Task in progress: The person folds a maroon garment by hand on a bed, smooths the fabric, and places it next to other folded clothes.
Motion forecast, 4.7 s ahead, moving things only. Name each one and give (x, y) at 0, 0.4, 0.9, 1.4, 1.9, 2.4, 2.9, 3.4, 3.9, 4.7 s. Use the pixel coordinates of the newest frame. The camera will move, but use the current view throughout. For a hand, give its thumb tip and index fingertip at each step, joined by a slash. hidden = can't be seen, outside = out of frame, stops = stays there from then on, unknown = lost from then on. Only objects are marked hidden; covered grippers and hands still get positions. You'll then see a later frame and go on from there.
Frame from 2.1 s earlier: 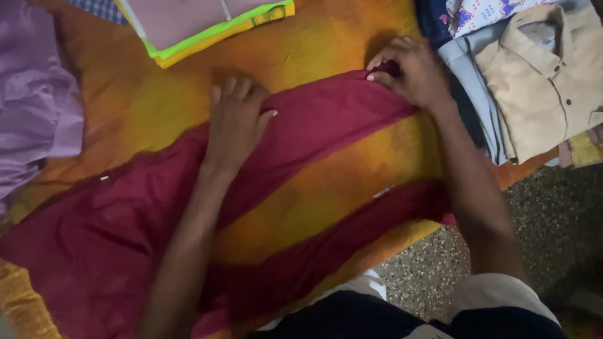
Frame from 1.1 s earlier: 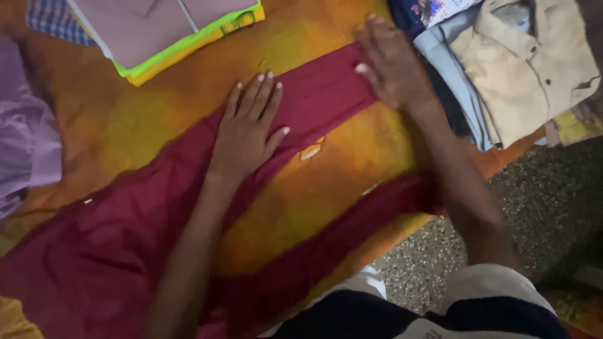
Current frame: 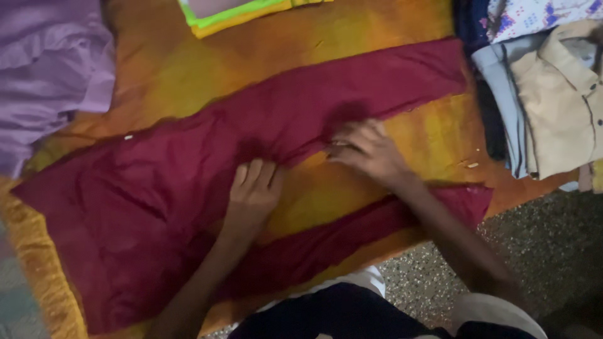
maroon leggings: (217, 174) (204, 178) (191, 190) (190, 196) (187, 197) (185, 194) (187, 200) (186, 205) (189, 205) (178, 181)
left hand: (271, 176)/(274, 171) (249, 206)/(247, 182) (81, 165)/(67, 143) (78, 175)/(40, 169) (94, 262)/(60, 260) (102, 294)/(94, 306) (52, 313)/(35, 320) (22, 328)/(29, 321) (21, 262)/outside (33, 225)/(22, 237)
right hand: (335, 159)/(331, 149) (310, 174)/(306, 167) (235, 209)/(219, 208) (234, 148)/(220, 135) (250, 229)/(241, 217) (254, 294)/(238, 273) (245, 278)/(245, 268) (240, 286)/(242, 276) (225, 171)/(225, 163) (183, 134)/(182, 124)

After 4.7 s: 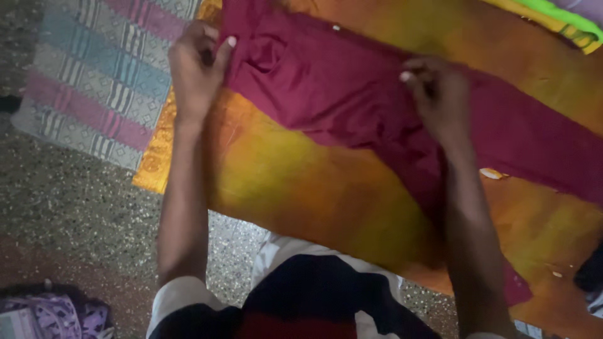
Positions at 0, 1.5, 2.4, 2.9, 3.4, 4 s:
maroon leggings: (363, 108) (372, 110) (328, 125) (323, 122) (330, 122) (326, 125)
left hand: (230, 39)/(217, 42) (198, 82)/(189, 60) (207, 172)/(211, 160) (191, 169)/(200, 156) (190, 166)/(198, 155) (191, 158)/(184, 150)
right hand: (404, 75)/(411, 67) (365, 156)/(370, 146) (294, 44)/(295, 34) unknown

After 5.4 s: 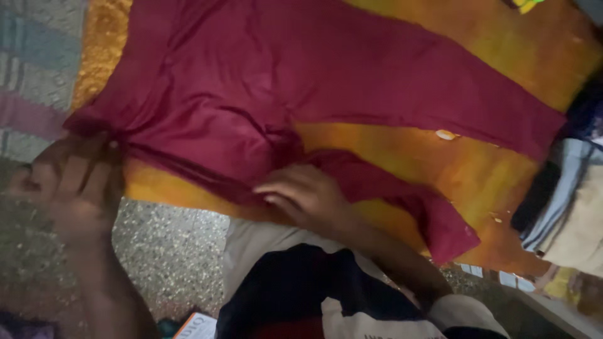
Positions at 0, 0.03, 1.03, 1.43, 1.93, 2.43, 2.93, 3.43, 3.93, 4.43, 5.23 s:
maroon leggings: (306, 99) (307, 100) (306, 105) (310, 113) (307, 121) (296, 16) (311, 43) (281, 104) (289, 118) (274, 127) (320, 79)
left hand: (107, 155)/(109, 160) (106, 152)/(107, 160) (96, 161)/(64, 141) (123, 41)/(128, 17) (198, 13)/outside outside (74, 97)/(77, 86) (26, 98)/(40, 92) (42, 79)/(67, 76) (304, 21)/outside outside
right hand: (267, 203)/(260, 191) (274, 199)/(267, 187) (361, 128)/(366, 113) (548, 94)/(553, 78) (537, 116)/(556, 111) (578, 125)/(594, 122) (458, 250)/(453, 233) (440, 262)/(449, 259) (460, 260)/(453, 242) (463, 234)/(461, 222) (532, 168)/(563, 157)

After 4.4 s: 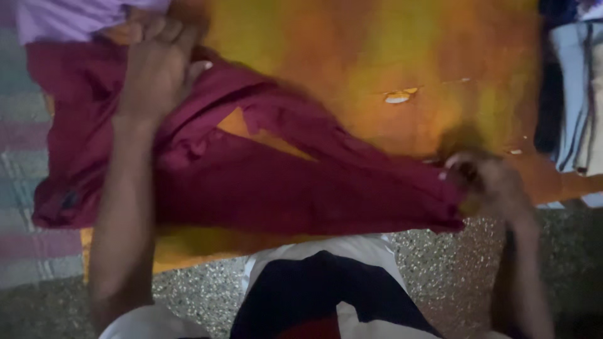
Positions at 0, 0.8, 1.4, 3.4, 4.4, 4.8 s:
maroon leggings: (221, 151) (232, 98) (222, 131) (289, 82) (273, 91) (271, 97)
left hand: (206, 61)/(199, 40) (160, 65)/(150, 62) (131, 90)/(130, 88) (268, 113)/(256, 98) (276, 174)/(291, 156) (271, 177)/(289, 165)
right hand: (452, 179)/(443, 168) (479, 89)/(498, 65) (539, 115)/(551, 111) unknown

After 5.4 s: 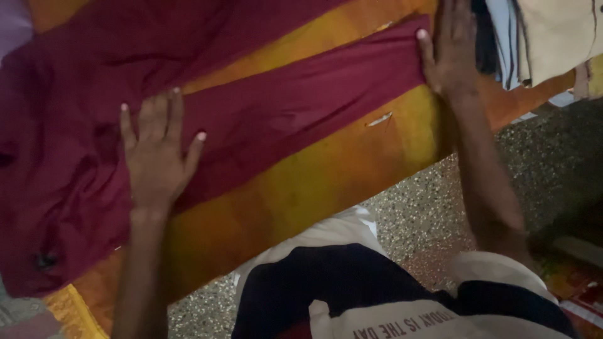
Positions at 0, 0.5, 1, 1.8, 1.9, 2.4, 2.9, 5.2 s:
maroon leggings: (193, 113) (182, 127) (173, 136) (197, 123) (205, 116) (202, 113) (146, 146) (159, 124)
left hand: (211, 132)/(185, 89) (270, 184)/(269, 162) (285, 177)/(282, 140) (334, 177)/(346, 147) (341, 169)/(353, 141) (326, 179)/(342, 154) (94, 267)/(71, 265) unknown
right hand: (422, 31)/outside (345, 143)/(348, 135) (298, 124)/(278, 98) (374, 129)/(380, 116) (379, 132)/(384, 119) (401, 109)/(409, 100) (208, 210)/(191, 199) outside

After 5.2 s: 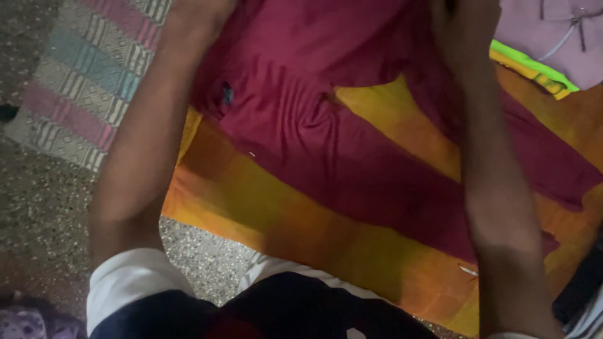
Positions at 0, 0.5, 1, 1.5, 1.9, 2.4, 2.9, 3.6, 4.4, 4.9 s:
maroon leggings: (344, 122) (348, 127) (357, 163) (352, 177) (360, 173) (376, 168) (398, 169) (393, 166) (407, 140) (437, 154)
right hand: outside (422, 97)/(433, 91) (335, 202)/(331, 196) (356, 180)/(358, 161) (429, 177)/(444, 157) (508, 201)/(537, 180) (575, 265)/(599, 269) (581, 244)/outside outside (569, 264)/(588, 263)

